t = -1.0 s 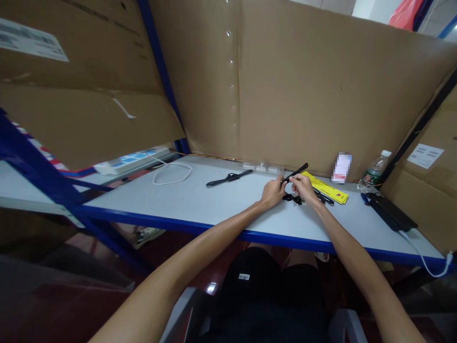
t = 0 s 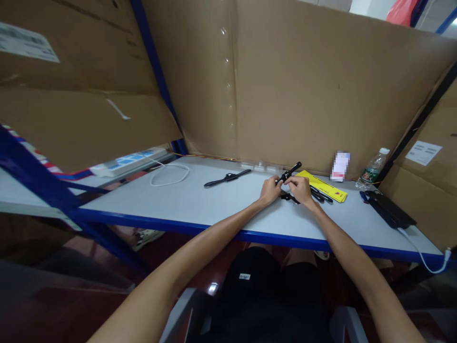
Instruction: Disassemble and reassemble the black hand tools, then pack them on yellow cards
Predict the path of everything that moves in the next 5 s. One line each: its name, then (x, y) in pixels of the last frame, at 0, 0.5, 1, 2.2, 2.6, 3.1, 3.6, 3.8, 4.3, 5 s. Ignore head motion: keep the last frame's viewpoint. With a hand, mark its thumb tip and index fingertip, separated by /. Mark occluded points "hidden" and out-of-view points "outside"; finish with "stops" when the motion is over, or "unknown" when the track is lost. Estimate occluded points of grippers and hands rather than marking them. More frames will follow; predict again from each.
right hand: (291, 182)/(284, 182) (292, 180)/(286, 177) (293, 178)/(287, 172) (293, 179)/(285, 175) (292, 180)/(285, 179) (293, 183)/(286, 186) (299, 175)/(292, 175) (297, 174)/(292, 172) (289, 173)/(289, 181) (290, 180)/(290, 178)

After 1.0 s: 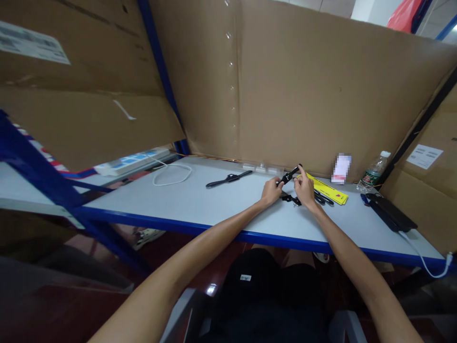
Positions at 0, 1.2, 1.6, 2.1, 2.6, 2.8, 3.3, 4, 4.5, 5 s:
black watch strap: (286, 178) (286, 178) (285, 179) (286, 179) (289, 181) (287, 180) (288, 179) (288, 179) (290, 187) (287, 184)
right hand: (295, 180)/(289, 174) (294, 181)/(287, 177) (294, 182)/(286, 181) (295, 185)/(287, 188) (301, 177)/(293, 177) (299, 176)/(294, 174) (290, 175)/(290, 183) (291, 182)/(291, 180) (292, 190)/(292, 188) (292, 195)/(292, 195)

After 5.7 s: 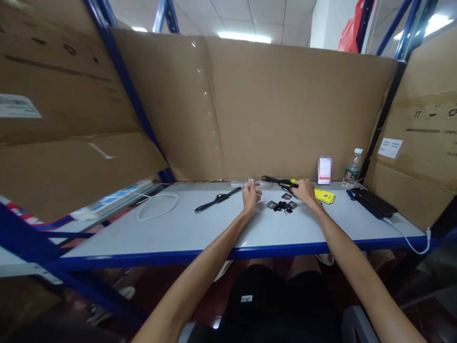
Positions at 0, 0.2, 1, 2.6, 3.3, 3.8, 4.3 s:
black watch strap: (283, 182) (302, 173) (297, 186) (291, 193) stops
right hand: (294, 187)/(293, 187) (304, 180)/(304, 183) (301, 192)/(303, 192) (300, 193)/(297, 191) (296, 197)/(292, 199) (305, 197)/(302, 195) (302, 201)/(299, 198)

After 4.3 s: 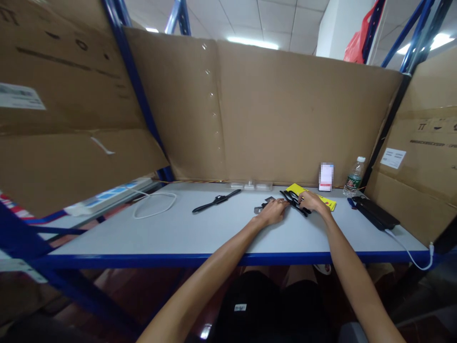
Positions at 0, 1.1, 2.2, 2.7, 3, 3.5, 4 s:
black watch strap: (295, 196) (295, 196) (304, 202) (305, 200) (299, 194) (302, 194) (301, 200)
right hand: (302, 207)/(299, 204) (301, 208)/(294, 203) (310, 208)/(311, 204) (311, 207)/(312, 203) (303, 202)/(305, 202) (306, 201)/(309, 200) (304, 206)/(308, 206)

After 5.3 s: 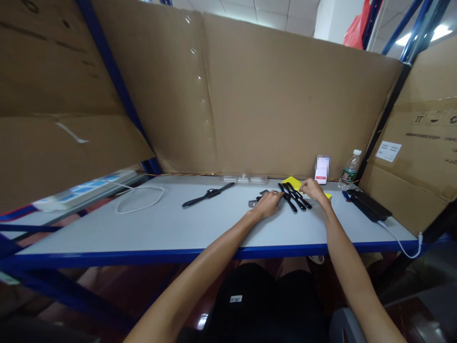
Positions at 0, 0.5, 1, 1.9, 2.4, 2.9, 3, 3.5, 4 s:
black watch strap: (287, 197) (285, 195) (290, 193) (265, 171) (279, 189) (285, 198) (285, 196) (290, 200) (293, 202)
black watch strap: (298, 194) (290, 190) (288, 188) (267, 170) (285, 189) (294, 195) (295, 195) (295, 196) (298, 199)
black watch strap: (293, 195) (288, 192) (289, 190) (266, 172) (284, 190) (290, 196) (290, 196) (293, 198) (296, 200)
left hand: (275, 204)/(285, 195) (276, 203)/(284, 195) (273, 194)/(280, 181) (274, 180)/(274, 182) (280, 185)/(280, 192) (282, 203)/(287, 200) (283, 203)/(287, 199) (286, 202)/(288, 197) (225, 184)/(224, 175)
right hand: (301, 191)/(300, 192) (286, 203)/(289, 201) (291, 191)/(292, 196) (279, 180)/(281, 185) unknown

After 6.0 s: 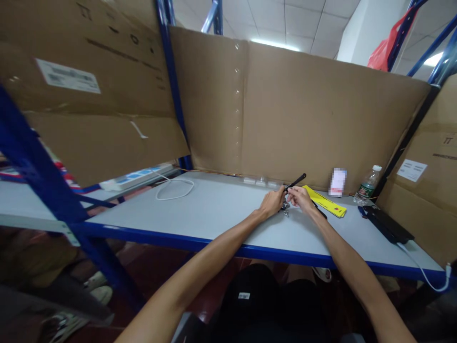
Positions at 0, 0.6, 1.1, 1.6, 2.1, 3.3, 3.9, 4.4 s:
right hand: (287, 189)/(290, 194) (289, 187)/(287, 194) (291, 193)/(287, 188) (288, 196)/(282, 195) (290, 195)/(284, 185) (289, 194)/(283, 191) (292, 195)/(286, 185) (289, 197)/(282, 192)

